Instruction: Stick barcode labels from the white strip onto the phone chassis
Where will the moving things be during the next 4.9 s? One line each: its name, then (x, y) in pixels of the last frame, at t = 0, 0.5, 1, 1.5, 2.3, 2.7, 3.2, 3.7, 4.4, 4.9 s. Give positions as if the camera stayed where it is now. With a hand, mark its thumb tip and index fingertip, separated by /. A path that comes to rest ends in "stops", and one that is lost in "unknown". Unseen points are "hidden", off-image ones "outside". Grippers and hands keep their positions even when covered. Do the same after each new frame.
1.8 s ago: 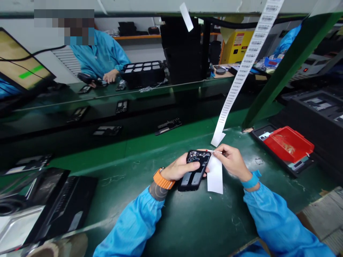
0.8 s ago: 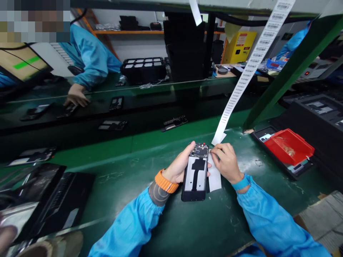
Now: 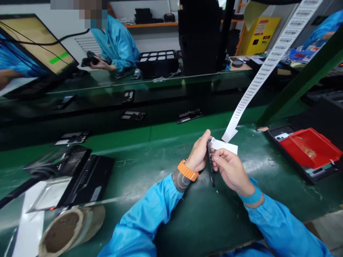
black phone chassis: (211, 163) (212, 166) (213, 168) (210, 161) (213, 151) (187, 118) (166, 91) stops
black phone chassis: (190, 116) (190, 116) (190, 116) (190, 116) (190, 116) (190, 116) (190, 116) (243, 126) (218, 159) (213, 160)
left hand: (208, 128)/(213, 138) (212, 131)/(213, 140) (213, 132)/(213, 141) (217, 136)/(211, 139) (213, 137)/(217, 138) unknown
right hand: (213, 156)/(215, 160) (213, 157)/(217, 159) (212, 158)/(217, 160) (211, 159)/(217, 158) (217, 160)/(218, 164) (242, 142)/(242, 141) (226, 153)/(223, 153) (233, 142)/(236, 132) (227, 151)/(225, 146) (224, 152)/(223, 155)

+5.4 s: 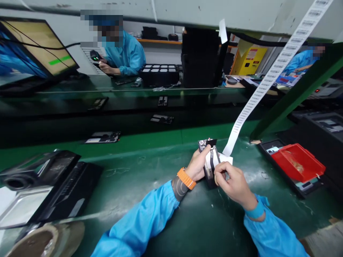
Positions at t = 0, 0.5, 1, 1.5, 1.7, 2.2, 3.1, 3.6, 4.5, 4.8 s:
black phone chassis: (211, 163) (215, 173) (215, 179) (217, 137) (223, 140) (223, 167) (226, 163) (192, 162) (197, 153) (203, 146)
left hand: (211, 143)/(214, 150) (209, 145)/(225, 162) (218, 148)/(228, 164) (223, 115)/(237, 128) (230, 120)/(242, 134) (220, 140)/(239, 149) (209, 135)/(234, 143) (198, 142)/(201, 149) (184, 139)/(195, 147) (181, 135)/(187, 139)
right hand: (218, 173)/(219, 177) (216, 168)/(211, 167) (216, 172)/(216, 177) (301, 155)/(304, 164) (297, 146)/(295, 144) (245, 153)/(241, 149) (258, 156)/(259, 157) (193, 181)/(198, 184) (204, 178)/(205, 164) (213, 159)/(211, 162)

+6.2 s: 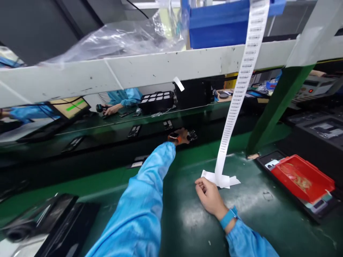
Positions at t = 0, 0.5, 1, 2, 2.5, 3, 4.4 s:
black phone chassis: (189, 136) (198, 200) (174, 205) (161, 207) (184, 210) (207, 211) hidden
left hand: (190, 142)/(187, 134) (209, 194)/(203, 164) (200, 174)/(201, 175) (181, 165)/(201, 176) (193, 173)/(212, 185) (197, 163)/(214, 176) (200, 161)/(227, 173)
right hand: (197, 187)/(195, 186) (207, 181)/(207, 176) (211, 184)/(209, 177) (206, 197)/(207, 202) (203, 195)/(197, 193) (210, 194)/(209, 200) (229, 175)/(223, 169)

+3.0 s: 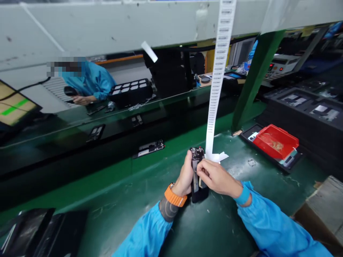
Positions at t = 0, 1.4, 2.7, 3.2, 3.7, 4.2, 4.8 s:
black phone chassis: (198, 174) (200, 167) (176, 176) (177, 177) (171, 170) (176, 176) (180, 182)
short white label sheet: (213, 158) (213, 158) (213, 158) (213, 158) (206, 157) (195, 173) (203, 188)
left hand: (186, 145)/(204, 154) (189, 140)/(215, 147) (178, 159)/(181, 160) (176, 158)/(178, 162) (159, 156)/(176, 151) (176, 165)/(188, 160) (183, 179)/(194, 164)
right hand: (202, 170)/(202, 174) (218, 149)/(211, 145) (177, 201)/(184, 201) (180, 200)/(190, 198) (199, 157)/(194, 153) (197, 159)/(195, 160) (201, 163)/(205, 165)

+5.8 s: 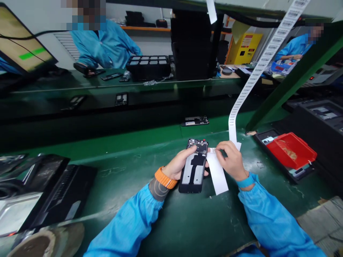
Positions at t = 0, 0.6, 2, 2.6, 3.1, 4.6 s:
black phone chassis: (193, 166) (194, 163) (203, 160) (195, 149) (201, 152) (153, 94)
black phone chassis: (196, 121) (196, 121) (196, 121) (196, 121) (196, 121) (217, 113)
short white label sheet: (217, 172) (215, 164) hidden (214, 162) stops
left hand: (196, 146)/(210, 151) (189, 137)/(205, 150) (201, 139)/(198, 141) (194, 140)/(187, 138) (193, 138)/(199, 136) (217, 127)/(213, 116)
right hand: (219, 150)/(215, 152) (219, 148)/(217, 150) (203, 158)/(206, 161) (203, 161)/(207, 155) (206, 162)/(205, 163) (224, 154)/(220, 153)

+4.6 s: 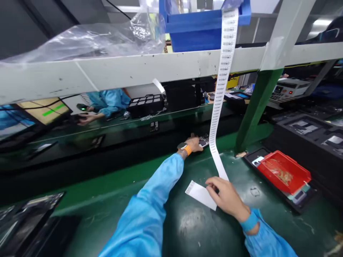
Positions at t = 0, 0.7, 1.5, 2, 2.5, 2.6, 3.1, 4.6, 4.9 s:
black phone chassis: (199, 143) (186, 211) (175, 213) (175, 215) (175, 204) (171, 197) (177, 216) (194, 172) (206, 166)
left hand: (204, 154)/(200, 144) (190, 188)/(191, 184) (187, 188)/(188, 184) (188, 188)/(189, 185) (181, 180)/(183, 183) (176, 176)/(179, 180) (176, 176)/(188, 194) (187, 143)/(209, 154) (202, 138)/(222, 152)
right hand: (210, 186)/(206, 185) (198, 185)/(195, 180) (194, 198)/(190, 200) (194, 199)/(190, 200) (197, 208)/(199, 214) (198, 208)/(201, 214) (186, 203)/(179, 204) (286, 167)/(288, 174) (290, 164)/(287, 164)

